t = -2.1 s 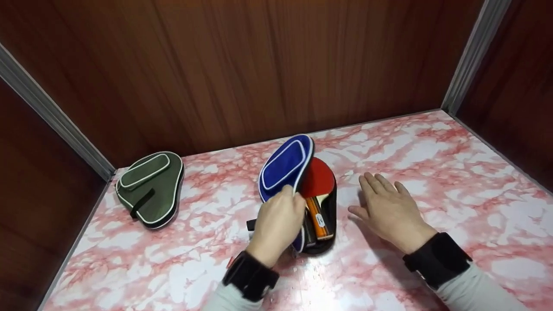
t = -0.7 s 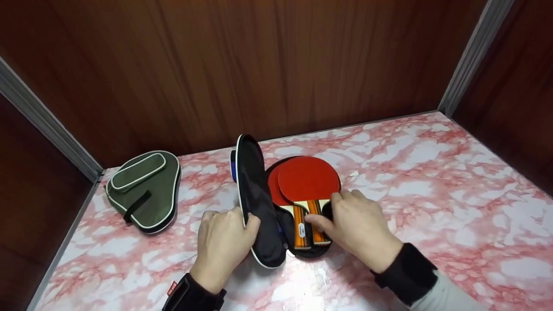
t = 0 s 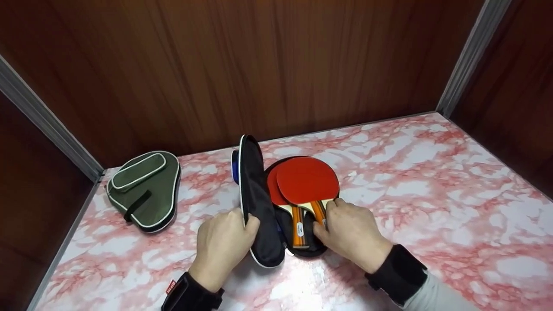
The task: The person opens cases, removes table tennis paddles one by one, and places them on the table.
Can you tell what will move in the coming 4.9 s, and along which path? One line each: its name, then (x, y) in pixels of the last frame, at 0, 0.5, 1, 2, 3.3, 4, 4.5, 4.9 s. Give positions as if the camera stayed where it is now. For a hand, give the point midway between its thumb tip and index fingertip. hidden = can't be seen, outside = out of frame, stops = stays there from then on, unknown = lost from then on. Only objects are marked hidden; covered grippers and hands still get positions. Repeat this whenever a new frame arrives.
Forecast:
red table tennis paddle: (309, 187) (309, 186) (310, 184) (385, 149) (416, 141) stops
right hand: (328, 218) (333, 217) (340, 206) (415, 175) (442, 164) (441, 165) (441, 170) (401, 163)

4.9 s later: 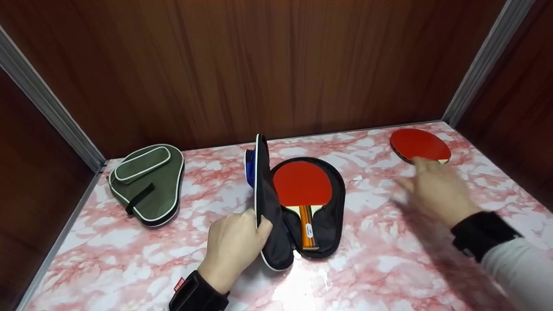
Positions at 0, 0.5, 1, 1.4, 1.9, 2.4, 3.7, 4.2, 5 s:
blue paddle case: (279, 206) (279, 206) (277, 207) (278, 207) (279, 207) (280, 209) (286, 212) (288, 213) (293, 211)
red table tennis paddle: (302, 192) (302, 192) (301, 195) (302, 195) (302, 194) (301, 193) (301, 189) (301, 187) (309, 181)
right hand: (408, 170) (333, 205) (313, 220) (313, 223) (315, 222) (319, 222) (327, 211) (328, 208) (343, 195)

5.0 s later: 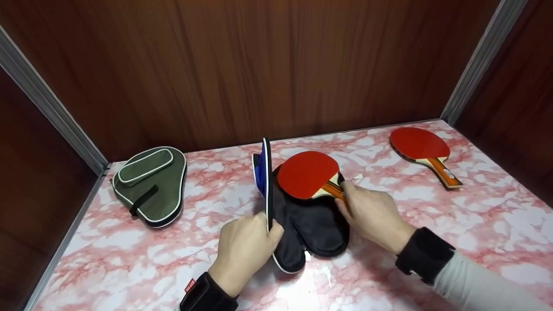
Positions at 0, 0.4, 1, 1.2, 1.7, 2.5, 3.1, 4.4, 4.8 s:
blue paddle case: (296, 209) (298, 209) (300, 209) (299, 209) (299, 208) (300, 208) (300, 207) (316, 199) (314, 207)
red table tennis paddle: (312, 178) (338, 168) (406, 144) (416, 142) (430, 143) (426, 144) (424, 143) (433, 144) (433, 144)
left hand: (273, 227) (273, 226) (275, 226) (275, 226) (275, 226) (275, 227) (275, 227) (326, 214) (330, 225)
right hand: (345, 193) (376, 191) (435, 167) (444, 164) (458, 163) (452, 165) (451, 162) (385, 173) (364, 185)

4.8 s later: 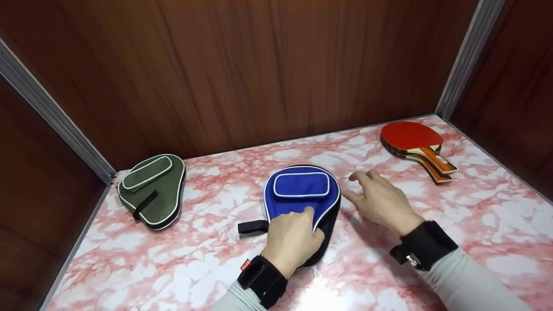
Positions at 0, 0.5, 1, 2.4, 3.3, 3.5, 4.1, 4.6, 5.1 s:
blue paddle case: (301, 206) (304, 206) (302, 203) (249, 173) (241, 175) stops
left hand: (317, 222) (323, 245) (324, 242) (268, 199) (230, 179) (204, 179) (171, 191) (174, 192) (165, 193)
right hand: (350, 183) (345, 182) (342, 184) (318, 194) (300, 208) (291, 215) (277, 244) unknown

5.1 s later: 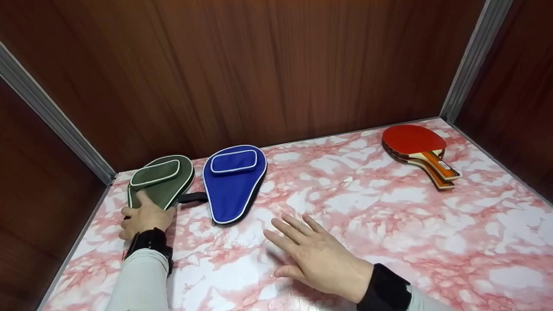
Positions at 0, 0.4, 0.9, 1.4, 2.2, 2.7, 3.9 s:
green paddle case: (159, 186) (158, 186) (168, 169) (221, 164) (295, 198) (306, 214) (311, 233)
left hand: (162, 196) (165, 192) (174, 179) (222, 178) (289, 212) (298, 228) (308, 241)
right hand: (273, 248) (275, 248) (281, 237) (301, 223) (336, 193) (337, 196) (351, 220)

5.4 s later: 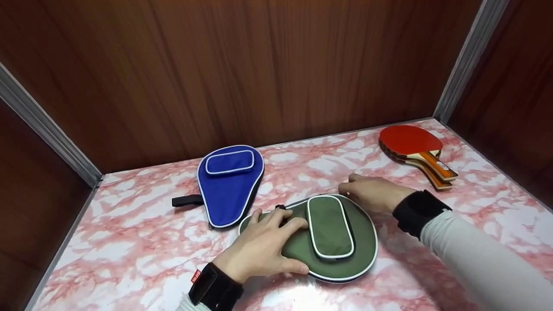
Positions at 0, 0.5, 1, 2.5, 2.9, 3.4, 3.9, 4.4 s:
green paddle case: (315, 238) (317, 240) (316, 240) (316, 233) (314, 229) (312, 224) (308, 221) (308, 221)
left hand: (313, 244) (313, 245) (314, 244) (318, 239) (318, 236) (311, 233) stops
right hand: (348, 197) (359, 201) (371, 210) (381, 235) (380, 237) (376, 229) (367, 204) (368, 210)

